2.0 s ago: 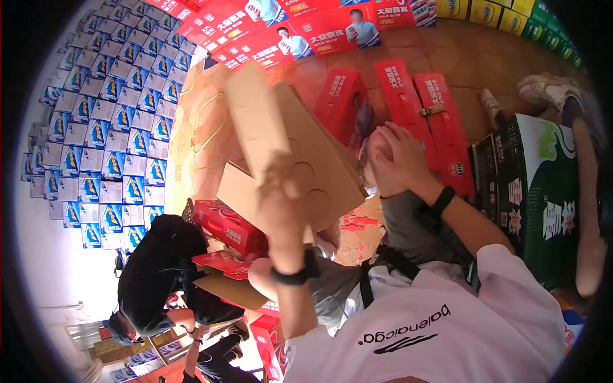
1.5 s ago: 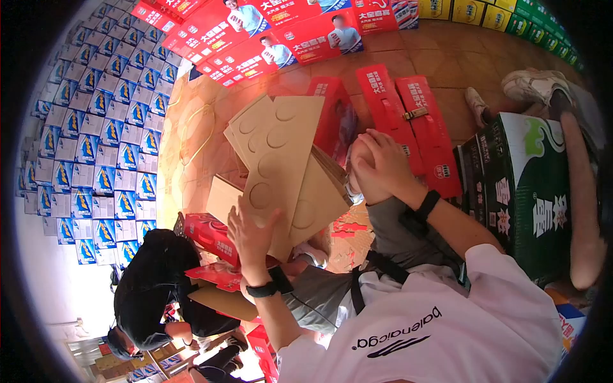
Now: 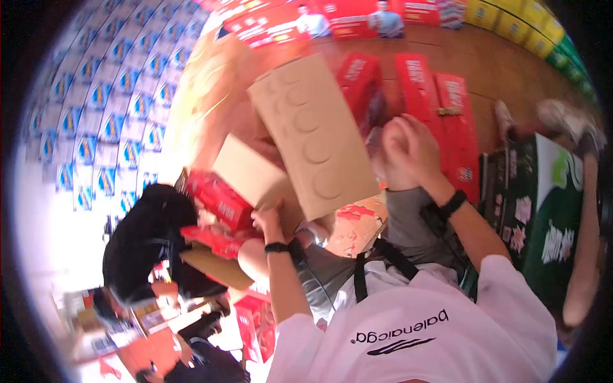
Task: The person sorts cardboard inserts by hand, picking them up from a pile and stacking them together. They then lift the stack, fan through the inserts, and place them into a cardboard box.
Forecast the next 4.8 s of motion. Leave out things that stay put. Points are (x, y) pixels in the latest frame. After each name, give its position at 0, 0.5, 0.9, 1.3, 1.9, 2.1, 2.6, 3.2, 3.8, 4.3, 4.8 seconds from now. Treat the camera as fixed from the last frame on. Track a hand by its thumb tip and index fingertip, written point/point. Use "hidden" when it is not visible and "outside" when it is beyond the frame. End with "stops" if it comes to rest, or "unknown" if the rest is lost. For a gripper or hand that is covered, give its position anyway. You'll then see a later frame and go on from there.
brown cardboard insert: (257, 179) (216, 179) (303, 141) (316, 141) (309, 139) (308, 137) (314, 133) (319, 133) stops
brown cardboard insert: hidden (250, 185) (250, 185) (250, 185) (250, 185) (250, 185) (250, 185) (250, 185) (263, 184) stops
left hand: (277, 204)/(256, 213) (235, 207)/(223, 195) (344, 173)/(313, 153) (322, 190)/(285, 180) (298, 173)/(291, 158) (295, 172)/(290, 156) (301, 171)/(308, 161) (284, 176)/(284, 175) (282, 204)/(258, 214) (294, 201)/(269, 220) (283, 206)/(269, 217)
right hand: (394, 140)/(398, 121) (395, 145)/(399, 119) (381, 152)/(385, 122) (336, 161)/(351, 125) (327, 148)/(334, 117) (325, 149)/(332, 117) (327, 139)/(327, 119) (352, 130)/(359, 114) (404, 139)/(404, 117) stops

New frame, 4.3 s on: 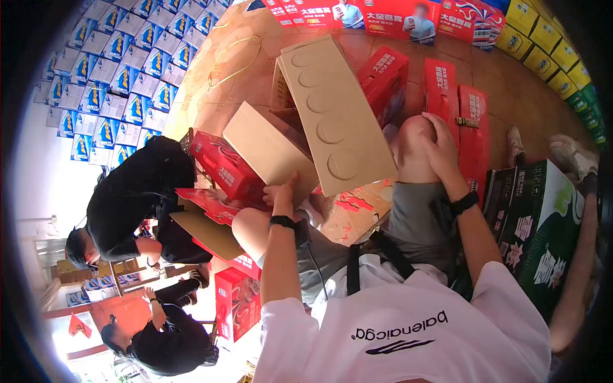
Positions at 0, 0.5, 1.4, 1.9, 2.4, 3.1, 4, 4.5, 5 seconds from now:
brown cardboard insert: (269, 153) (268, 153) (268, 150) (243, 104) (314, 123) (334, 115) (334, 115) hidden hidden
brown cardboard insert: hidden hidden hidden (286, 151) (286, 151) (286, 151) (262, 149) (339, 112) (356, 114)
left hand: (297, 177)/(267, 192) (284, 180)/(267, 189) (283, 175)/(274, 177) (254, 152)/(242, 130) (312, 150)/(271, 134) (275, 160)/(251, 163) (258, 173)/(251, 164) (376, 155)/(356, 137) (342, 169)/(303, 153)
right hand: (422, 132)/(426, 114) (423, 131)/(425, 113) (421, 130)/(425, 114) (421, 134)/(426, 115) (419, 133)/(425, 114) (419, 131)/(424, 114) (420, 132)/(424, 113) (422, 133)/(425, 114) (397, 149)/(402, 126)

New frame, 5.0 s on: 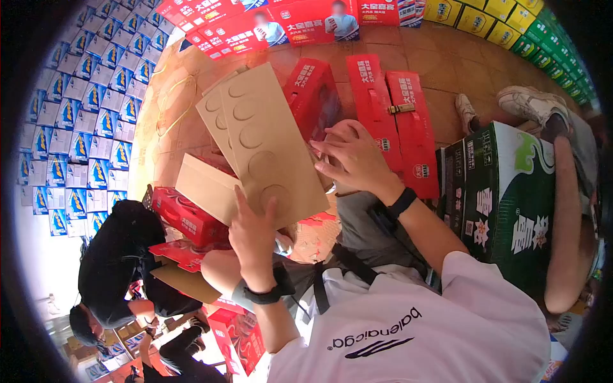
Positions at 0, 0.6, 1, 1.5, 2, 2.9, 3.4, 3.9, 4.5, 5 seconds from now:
brown cardboard insert: (211, 190) (211, 190) (214, 188) (217, 185) (221, 181) (276, 143) (281, 139) (255, 131) stops
left hand: (273, 200)/(237, 193) (227, 206)/(210, 207) (249, 210)/(226, 226) (270, 188)/(261, 172) (219, 209)/(212, 198) (277, 192)/(241, 174) (322, 213)/(281, 179) (282, 195)/(244, 175) (246, 201)/(226, 216) (240, 202)/(233, 204)
right hand: (321, 165)/(321, 140) (317, 156)/(315, 134) (321, 150)/(320, 133) (336, 148)/(343, 145) (335, 145)/(336, 138) (326, 155)/(324, 134) (320, 155)/(323, 132) (318, 159)/(320, 131) (322, 157)/(326, 136) (325, 152)/(327, 137)

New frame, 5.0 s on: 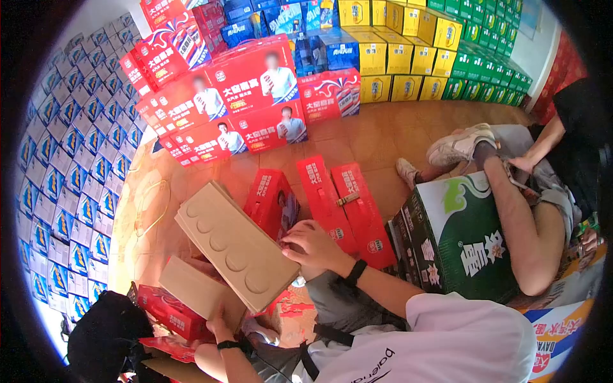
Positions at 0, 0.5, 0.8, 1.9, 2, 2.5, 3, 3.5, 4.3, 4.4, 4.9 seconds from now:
small bunch of brown cardboard inserts: (201, 292) (162, 298) (134, 273) (277, 228) (276, 235) (287, 229) (238, 247) (236, 253) (187, 274) (200, 290) (216, 289)
brown cardboard insert: hidden hidden hidden (272, 225) (268, 227) (214, 250) (184, 232) hidden hidden hidden hidden
brown cardboard insert: hidden hidden hidden hidden hidden hidden hidden (287, 218) (220, 260) stops
left hand: (222, 305)/(215, 307) (193, 321)/(187, 323) (213, 324)/(196, 322) (274, 291)/(242, 257) (264, 287)/(243, 259) (241, 284)/(215, 265) (238, 285)/(226, 277) (219, 275)/(215, 273) (181, 294)/(168, 280) (191, 301)/(174, 292) (224, 305)/(204, 295)
right hand: (286, 253)/(285, 240) (283, 245)/(280, 239) (218, 333)/(198, 273) (317, 254)/(314, 246) (317, 256)/(313, 249) (321, 234)/(313, 229) (271, 245)/(267, 247) (311, 231)/(309, 223) (222, 269)/(218, 242) (240, 255)/(239, 225) (248, 265)/(244, 231)

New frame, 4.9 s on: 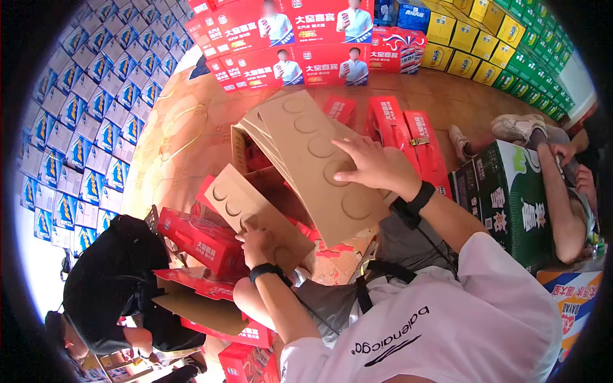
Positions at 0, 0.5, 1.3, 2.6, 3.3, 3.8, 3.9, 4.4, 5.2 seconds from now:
small bunch of brown cardboard inserts: (259, 215) (258, 213) (250, 192) (250, 192) (250, 192) (250, 192) (250, 192) (269, 193) (258, 198)
brown cardboard insert: (326, 161) (326, 161) (293, 170) hidden hidden hidden hidden hidden hidden
brown cardboard insert: hidden hidden hidden hidden (281, 190) (264, 246) (273, 246) (287, 230) (302, 228)
left hand: (267, 234)/(244, 221) (273, 228)/(242, 218) (265, 204)/(271, 209) (261, 208)/(257, 204) (317, 211)/(307, 203) (281, 217)/(268, 213) (270, 220)/(258, 219) (266, 220)/(254, 221) (272, 213)/(266, 206)
right hand: (339, 177)/(338, 140) (334, 174)/(337, 138) (379, 177)/(380, 149) (384, 174)/(388, 157) (309, 274)/(309, 231) (315, 274)/(313, 256) (319, 270)/(313, 262) (332, 263)/(326, 271) (336, 259)/(337, 273)

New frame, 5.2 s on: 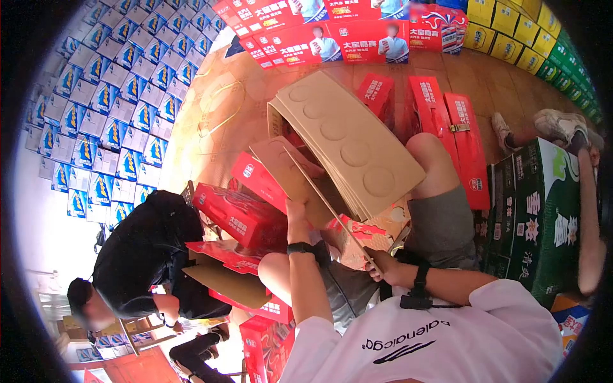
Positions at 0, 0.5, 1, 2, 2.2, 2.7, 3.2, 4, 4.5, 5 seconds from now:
small bunch of brown cardboard inserts: (292, 180) (264, 193) (220, 232) (332, 245) (315, 248) (139, 299) (180, 349) (265, 301) (209, 186) (270, 163)
brown cardboard insert: (333, 213) (325, 213) (315, 217) hidden hidden hidden hidden hidden hidden hidden
left hand: (305, 195)/(300, 187) (280, 206)/(269, 197) (245, 265)/(217, 253) (328, 265)/(301, 250) (327, 272)/(294, 259) (242, 331)/(204, 339) (238, 347)/(206, 339) (274, 302)/(250, 301) (253, 264)/(234, 255) (265, 191)/(266, 188)
right hand: (364, 246)/(364, 260) (360, 247)/(363, 262) (356, 249)/(356, 254) (354, 250)/(350, 252) (344, 254)/(336, 246) (255, 300)/(238, 262) (256, 315)/(229, 269) (285, 299)/(275, 268) (329, 237)/(320, 200) (405, 166)/(412, 152)

